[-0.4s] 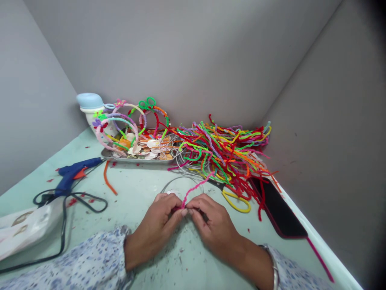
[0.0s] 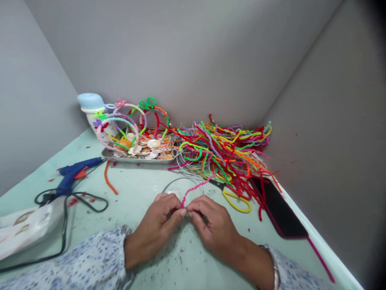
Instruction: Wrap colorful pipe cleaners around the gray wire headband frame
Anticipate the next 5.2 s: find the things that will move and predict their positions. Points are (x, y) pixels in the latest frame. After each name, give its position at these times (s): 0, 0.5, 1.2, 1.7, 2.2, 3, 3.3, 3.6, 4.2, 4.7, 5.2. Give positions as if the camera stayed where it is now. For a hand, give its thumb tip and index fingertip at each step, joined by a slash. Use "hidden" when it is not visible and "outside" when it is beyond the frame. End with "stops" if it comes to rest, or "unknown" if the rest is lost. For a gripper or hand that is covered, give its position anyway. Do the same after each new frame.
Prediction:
left hand: (186, 209)/(178, 219) (185, 207)/(179, 220) (185, 206)/(179, 219) (185, 209)/(178, 222) (186, 207)/(184, 217) (185, 210)/(185, 211) stops

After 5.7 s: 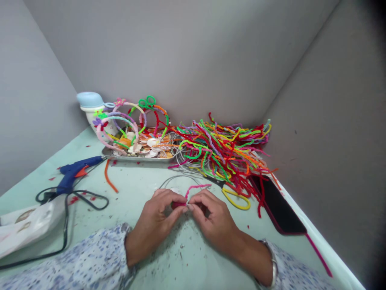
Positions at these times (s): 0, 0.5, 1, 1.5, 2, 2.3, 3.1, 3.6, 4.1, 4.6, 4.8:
pink pipe cleaner: (191, 188) (191, 188) (191, 188) (192, 189) (192, 189) (192, 190) (194, 192) (202, 187) (201, 188) (204, 186) (204, 186)
left hand: (186, 207)/(187, 203) (186, 207)/(188, 207) (186, 207)/(186, 205) (186, 208)/(186, 208) (186, 208)/(186, 209) (186, 208)/(186, 208) (186, 208)/(185, 210) (186, 207)/(185, 212) (185, 206)/(186, 209) (185, 205)/(185, 211) (184, 205)/(188, 209)

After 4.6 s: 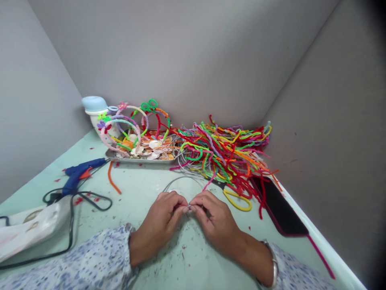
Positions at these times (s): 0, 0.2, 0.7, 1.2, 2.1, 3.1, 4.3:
pink pipe cleaner: (205, 188) (206, 188) (206, 188) (205, 187) (197, 184) (200, 228) (200, 231)
left hand: (187, 206)/(187, 212) (186, 207)/(190, 210) (187, 205)/(188, 213) (187, 206)/(189, 212) (181, 199)/(185, 201) (181, 198)/(183, 204) (186, 209)/(187, 212)
right hand: (196, 207)/(190, 208) (196, 205)/(191, 207) (195, 206)/(189, 207) (196, 206)/(190, 205) (195, 207)/(189, 198) (199, 208)/(191, 203) (198, 202)/(194, 200)

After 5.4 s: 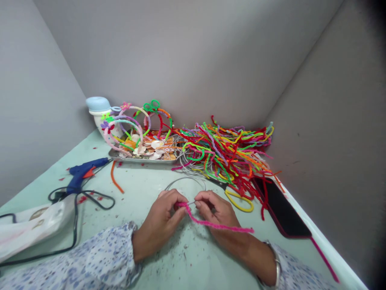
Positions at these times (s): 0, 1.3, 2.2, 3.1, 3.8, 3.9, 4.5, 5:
pink pipe cleaner: (210, 225) (203, 195) (198, 190) stops
left hand: (186, 207)/(187, 210) (189, 207)/(187, 212) (189, 206)/(188, 212) (188, 205)/(188, 204) (187, 208)/(192, 209) (188, 208)/(191, 208) (189, 206)/(192, 204) (189, 207)/(192, 203)

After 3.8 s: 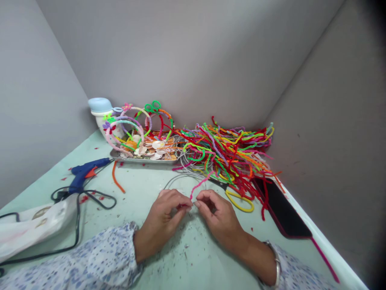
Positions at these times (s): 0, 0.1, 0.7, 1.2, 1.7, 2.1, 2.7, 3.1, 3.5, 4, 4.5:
right hand: (199, 202)/(197, 201) (199, 202)/(197, 201) (198, 202)/(197, 200) (198, 202)/(196, 200) (199, 202)/(196, 202) (198, 202)/(196, 201) (199, 203)/(196, 202) (198, 203)/(196, 202) (198, 203)/(195, 203) (198, 205)/(195, 204) (196, 208)/(190, 195)

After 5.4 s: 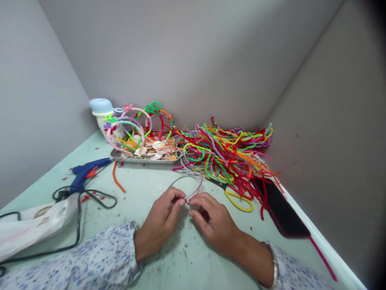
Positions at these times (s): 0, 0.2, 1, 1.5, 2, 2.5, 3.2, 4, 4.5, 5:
pink pipe cleaner: (194, 195) (189, 207) (199, 220) (203, 227) (204, 231) (203, 229) (208, 224) (199, 196) (196, 188) (196, 184)
left hand: (183, 199)/(186, 201) (182, 198)/(184, 200) (188, 204)/(189, 210) (188, 203)/(188, 213) (189, 206)/(189, 213) (185, 211)/(187, 213) (185, 208)/(186, 211) (188, 208)/(185, 213) (190, 206)/(183, 215) (189, 198)/(187, 210)
right hand: (194, 213)/(189, 206) (195, 210)/(192, 208) (198, 197)/(199, 206) (199, 200)/(202, 204) (198, 203)/(196, 201) (197, 203)/(195, 200) (197, 201)/(196, 201) (196, 203)/(194, 203) (196, 204)/(195, 205) (197, 201)/(196, 202)

